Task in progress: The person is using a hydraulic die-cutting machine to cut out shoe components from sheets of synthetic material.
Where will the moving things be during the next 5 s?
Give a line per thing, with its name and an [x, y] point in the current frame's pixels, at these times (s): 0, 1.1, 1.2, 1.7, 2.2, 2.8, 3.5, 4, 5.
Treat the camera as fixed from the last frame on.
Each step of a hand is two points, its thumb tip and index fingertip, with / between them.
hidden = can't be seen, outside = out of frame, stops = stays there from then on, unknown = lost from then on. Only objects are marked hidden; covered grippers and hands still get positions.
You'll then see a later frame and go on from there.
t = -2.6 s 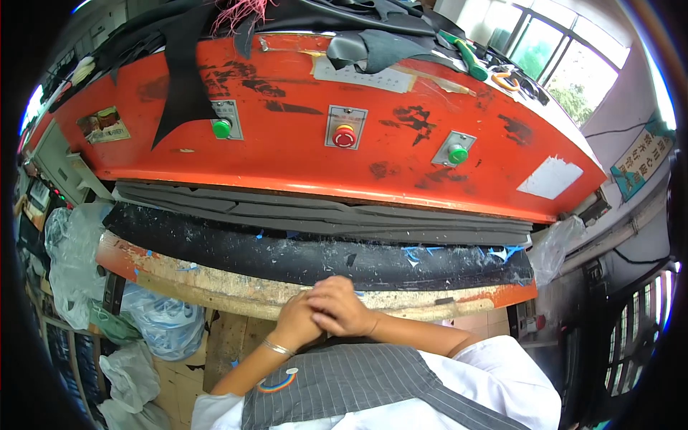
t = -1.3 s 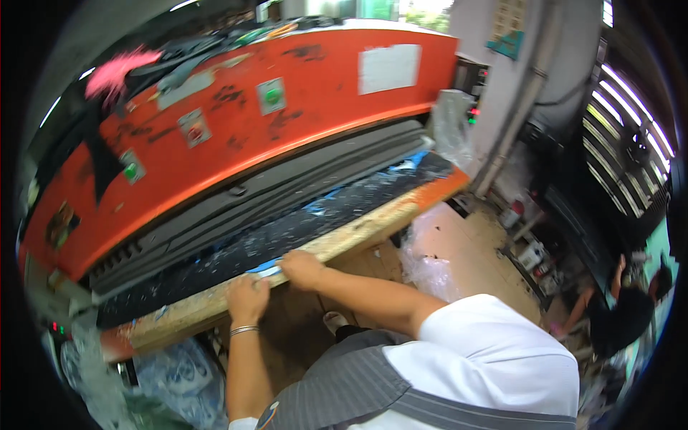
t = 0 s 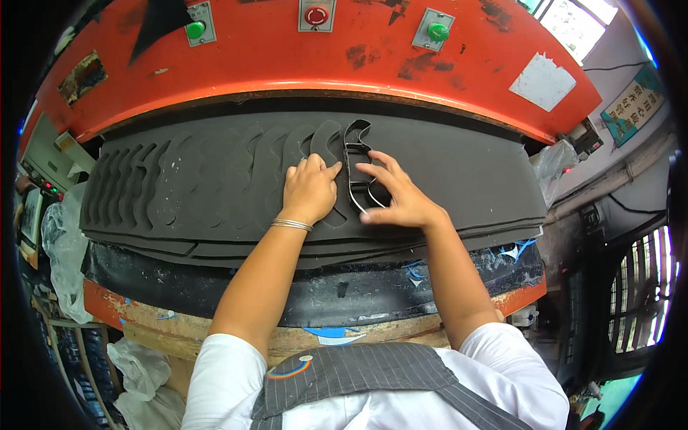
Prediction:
curved metal cutting die: [362, 172] hidden hidden hidden hidden hidden [370, 174] [397, 192] [428, 190]
stack of dark gray foam sheets: [312, 188] [312, 188] [312, 188] [312, 188] [312, 188] [342, 177] [348, 197] stops
sliding press table with black board and wooden edge: [312, 306] [312, 306] [312, 306] [312, 306] [316, 269] [354, 257] [366, 326] stops
left hand: [329, 180]/[340, 167] [159, 54]/[117, 58] [163, 53]/[118, 53] [179, 81]/[120, 73] [392, 332]/[379, 326] [384, 304]/[366, 305] [384, 220]/[376, 215] [367, 189]/[368, 180] [265, 124]/[266, 117]
right hand: [366, 221]/[364, 174] [465, 40]/[488, 26] [459, 38]/[481, 24] [471, 97]/[494, 66] [428, 344]/[428, 306] [409, 314]/[418, 290] [365, 208]/[366, 196] [390, 201]/[390, 193] [466, 125]/[491, 99]

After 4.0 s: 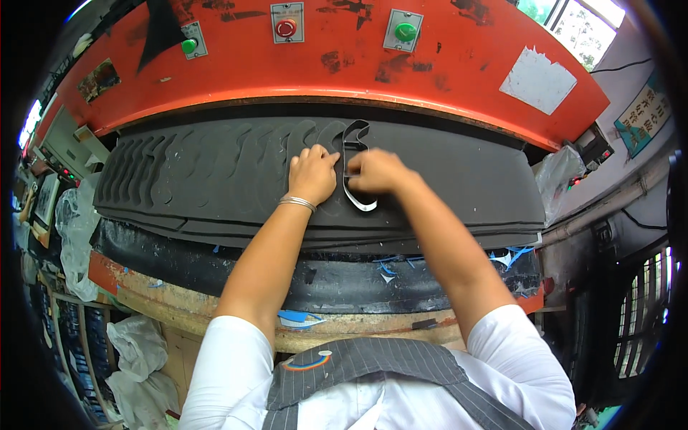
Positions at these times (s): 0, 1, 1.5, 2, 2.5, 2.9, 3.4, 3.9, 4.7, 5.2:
curved metal cutting die: [358, 166] [364, 147] hidden hidden hidden hidden [352, 136] [357, 134] [387, 144] [387, 153]
stack of dark gray foam sheets: [319, 185] [319, 185] [319, 185] [319, 185] [319, 185] [334, 163] [338, 150] stops
sliding press table with black board and wooden edge: [314, 299] [314, 299] [314, 299] [314, 299] [367, 224] [342, 229] [333, 230] stops
left hand: [333, 164]/[336, 157] [237, 96]/[239, 92] [186, 67]/[149, 58] [328, 246]/[345, 226] [346, 267]/[336, 261] [353, 266]/[340, 262] [360, 179]/[357, 168] [367, 169]/[357, 160] [361, 151]/[369, 141] [295, 108]/[296, 99]
right hand: [352, 175]/[356, 170] [407, 86]/[432, 58] [423, 37]/[447, 17] [275, 240]/[265, 220] [376, 280]/[382, 257] [381, 279]/[389, 259] [360, 158]/[359, 140] [353, 154]/[364, 152] [389, 199]/[387, 149] [403, 162]/[419, 117]

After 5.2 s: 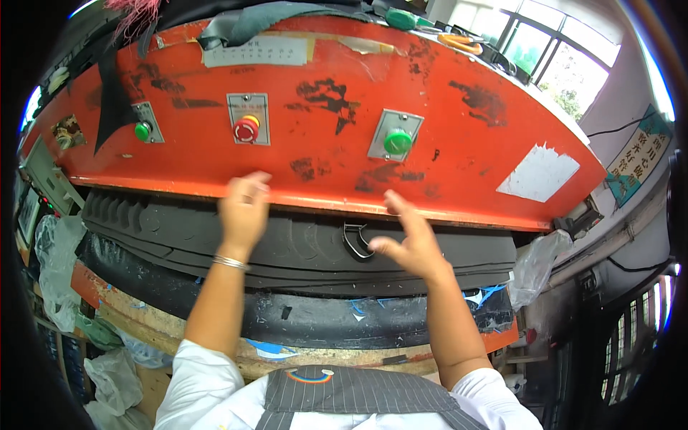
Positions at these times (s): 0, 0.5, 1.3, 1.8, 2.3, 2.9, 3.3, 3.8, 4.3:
curved metal cutting die: [357, 236] [357, 236] [357, 236] [357, 236] [357, 236] [356, 194] [380, 203] [382, 213] [388, 206]
stack of dark gray foam sheets: [299, 247] [299, 247] [299, 247] [330, 219] [327, 214] stops
sliding press table with black board and wooden edge: [290, 328] [290, 328] [367, 292] [377, 305] [329, 316] stops
left hand: [264, 186]/[265, 175] [144, 111]/[116, 103] [315, 312]/[317, 299] [337, 322]/[322, 317] [367, 285]/[357, 277] [367, 226]/[356, 221] [354, 209]/[355, 200] [353, 216]/[363, 200] [269, 159]/[270, 148]
right hand: [373, 246]/[390, 196] [392, 149]/[416, 149] [361, 343]/[363, 312] [387, 325]/[389, 311] [381, 279]/[378, 266] [352, 213]/[356, 212] [374, 217]/[374, 211] [381, 261]/[384, 218] [399, 206]/[419, 161]

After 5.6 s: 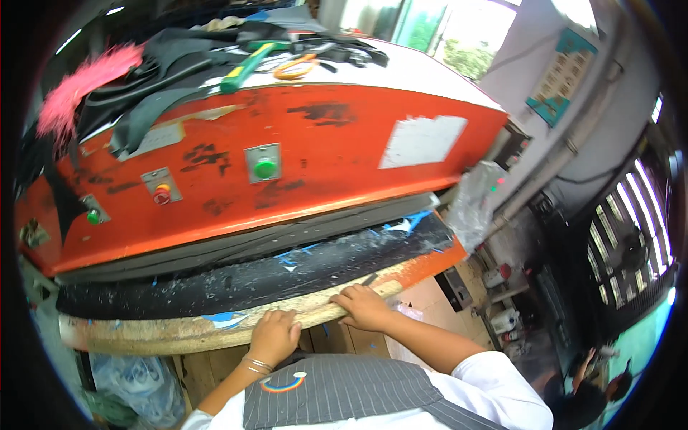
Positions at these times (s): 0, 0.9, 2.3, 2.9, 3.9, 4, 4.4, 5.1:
curved metal cutting die: [305, 235] [305, 235] [318, 220] stops
stack of dark gray foam sheets: [253, 245] [252, 233] [252, 251] [252, 251] [252, 251] [252, 251] [320, 261] [344, 268]
sliding press table with black board and wooden edge: [263, 296] [271, 297] [286, 331] [286, 331] [308, 271] [320, 277] [342, 318] [397, 353]
left hand: [299, 327]/[295, 315] [306, 310]/[291, 316] [297, 227]/[300, 213] [86, 209]/[75, 207] [306, 296]/[304, 285] [332, 314]/[326, 306] [347, 335]/[335, 336] [380, 307]/[367, 308]
right hand: [339, 324]/[333, 301] [340, 309]/[339, 297] [327, 262]/[321, 221] [258, 175]/[273, 153] [327, 338]/[314, 309] [369, 333]/[350, 300] [387, 336]/[390, 309] [407, 314]/[404, 301]

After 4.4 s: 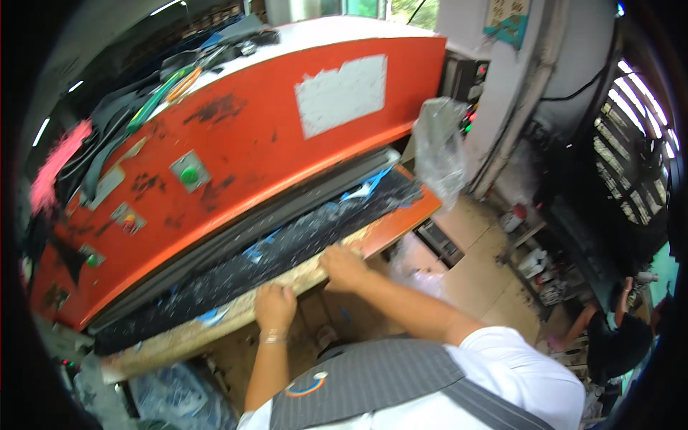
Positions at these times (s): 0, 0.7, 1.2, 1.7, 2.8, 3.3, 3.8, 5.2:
curved metal cutting die: [269, 205] [269, 205] [278, 208] [308, 208] hidden hidden hidden [287, 203]
stack of dark gray foam sheets: [245, 231] [264, 210] stops
sliding press table with black board and wooden edge: [269, 271] [296, 302] stops
left hand: [288, 288]/[281, 291] [307, 261]/[301, 264] [303, 222]/[296, 224] [289, 218]/[287, 213] [136, 267]/[127, 268] [93, 262]/[82, 276] [170, 250]/[145, 245] [304, 235]/[300, 232]
right hand: [328, 287]/[325, 263] [329, 263]/[331, 254] [295, 225]/[295, 220] [307, 217]/[303, 214] [254, 215]/[250, 185] [211, 194]/[220, 192] [278, 299]/[277, 290] [295, 216]/[289, 207]

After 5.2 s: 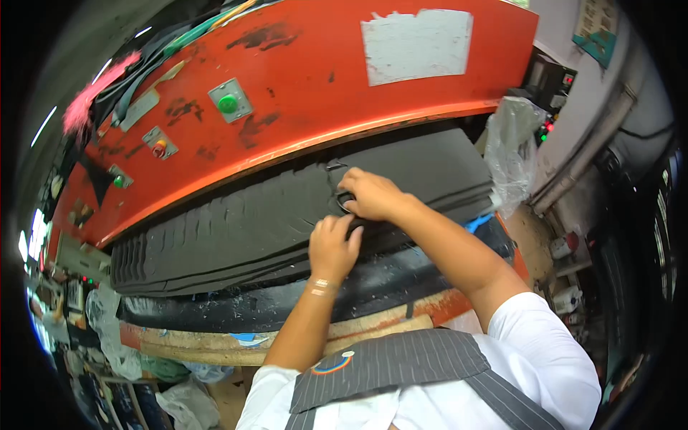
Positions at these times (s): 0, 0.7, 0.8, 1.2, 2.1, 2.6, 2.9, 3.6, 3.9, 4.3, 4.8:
curved metal cutting die: [341, 187] [370, 166] [371, 173] [372, 183] hidden hidden hidden hidden hidden [373, 164] [387, 181]
stack of dark gray foam sheets: [301, 217] [301, 217] [301, 217] [301, 217] [301, 217] [301, 217] [301, 217] [335, 213] [341, 226] [359, 192] [359, 192]
sliding press table with black board and wooden edge: [317, 310] [317, 310] [317, 310] [317, 310] [317, 310] [317, 310] [349, 241] [370, 284] [371, 297] [364, 283] [364, 283]
left hand: [354, 242]/[349, 237] [362, 194]/[357, 195] [359, 189]/[356, 189] [355, 187]/[357, 176] [110, 204]/[101, 220] [179, 201]/[157, 195] [310, 264]/[309, 253] [346, 286]/[334, 288] [346, 291]/[335, 295] [378, 217]/[374, 211] [404, 212]/[392, 202]
right hand: [348, 214]/[344, 199] [377, 180]/[375, 181] [374, 187]/[374, 187] [385, 227]/[379, 189] [234, 160]/[242, 146] [245, 245]/[249, 235] [321, 300]/[321, 282] [380, 302]/[384, 274] [383, 306]/[382, 281] [382, 194]/[381, 187] [386, 188]/[386, 186]

